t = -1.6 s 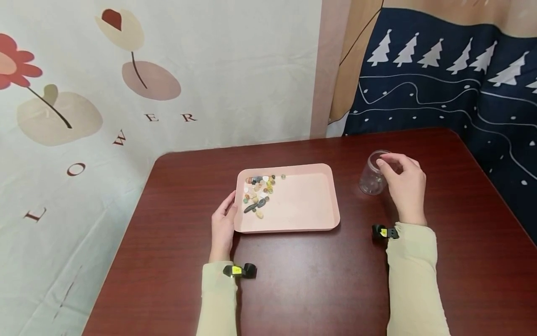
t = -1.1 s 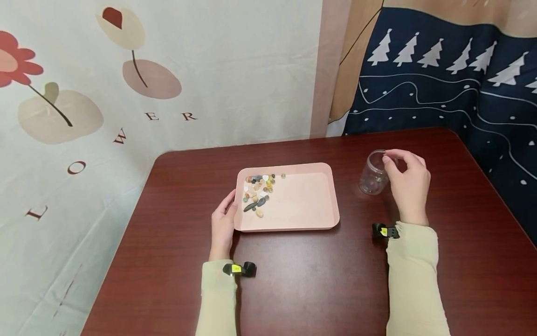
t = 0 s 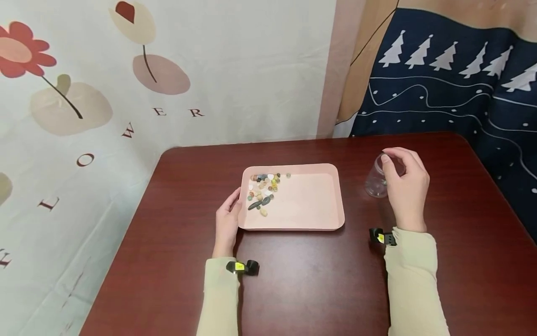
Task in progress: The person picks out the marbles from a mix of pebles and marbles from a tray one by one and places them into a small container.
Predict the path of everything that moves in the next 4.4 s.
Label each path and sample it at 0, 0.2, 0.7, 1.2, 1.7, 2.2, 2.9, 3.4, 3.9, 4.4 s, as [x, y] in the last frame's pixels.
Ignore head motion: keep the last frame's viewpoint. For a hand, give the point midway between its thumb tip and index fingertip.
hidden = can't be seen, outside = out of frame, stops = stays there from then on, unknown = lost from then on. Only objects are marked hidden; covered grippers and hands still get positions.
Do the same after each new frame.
right hand: [378, 152] [374, 151] [350, 149] [323, 153] [303, 154] [290, 164] [285, 170] [280, 174] stops

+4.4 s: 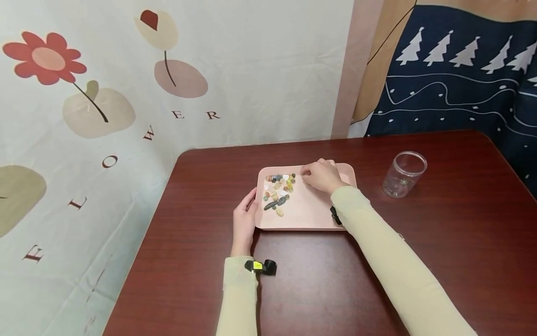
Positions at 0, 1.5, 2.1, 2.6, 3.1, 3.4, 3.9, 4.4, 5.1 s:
pale green glass marble: [304, 175] [306, 178] [306, 174] [305, 168] [306, 168] [313, 167] [322, 171] [333, 181] [345, 182]
right hand: [295, 176] [302, 182] [298, 175] [298, 169] [299, 170] [305, 168] [314, 172] [325, 182] [338, 183]

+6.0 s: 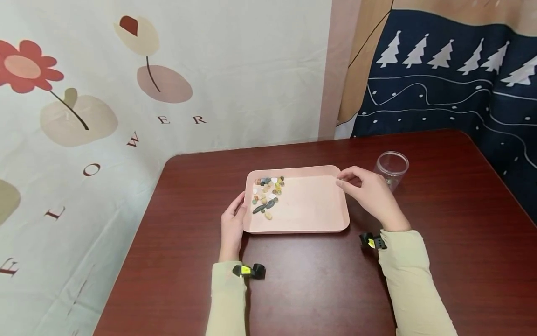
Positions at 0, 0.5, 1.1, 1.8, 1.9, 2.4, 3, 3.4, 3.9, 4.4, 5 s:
pale green glass marble: [337, 179] [345, 173] [355, 166] [373, 157] [377, 156] [393, 153] [407, 154] [407, 155] [405, 157] [401, 158] hidden
right hand: [331, 180] [340, 174] [350, 166] [368, 157] [373, 156] [390, 152] [405, 153] [404, 154] [401, 155] [396, 157] [397, 158]

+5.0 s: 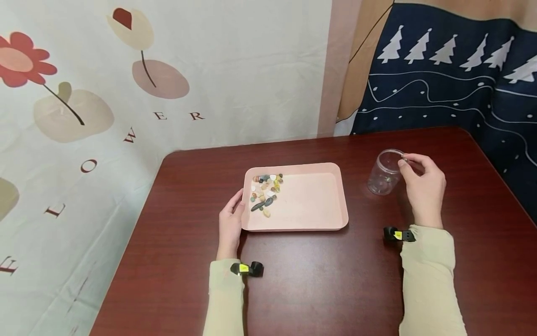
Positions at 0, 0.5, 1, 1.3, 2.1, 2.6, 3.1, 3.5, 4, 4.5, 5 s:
right hand: [397, 157] [396, 157] [396, 157] [396, 157] [399, 154] [399, 151] [384, 151] [369, 154] [341, 161] [324, 169] [315, 169]

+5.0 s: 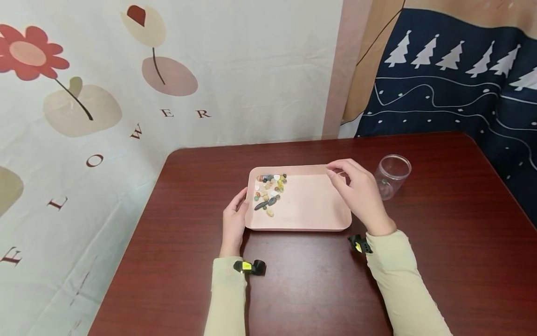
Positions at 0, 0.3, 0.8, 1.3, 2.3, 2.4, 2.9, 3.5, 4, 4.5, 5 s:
right hand: [321, 170] [314, 165] [300, 164] [292, 167] [283, 170] [282, 171] [279, 174] [277, 178] [277, 180] stops

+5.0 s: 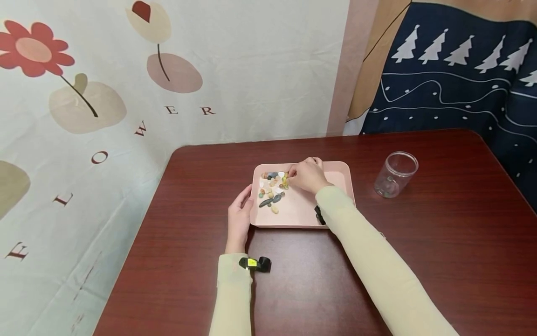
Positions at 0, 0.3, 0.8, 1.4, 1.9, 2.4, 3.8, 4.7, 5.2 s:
dark olive glass marble: [289, 177] [290, 176] [290, 176] [291, 174] [293, 170] [292, 167] [312, 167] [331, 172] [345, 173]
right hand: [282, 181] [285, 177] [284, 176] [284, 173] [285, 170] [284, 167] [305, 168] [324, 173] [338, 174]

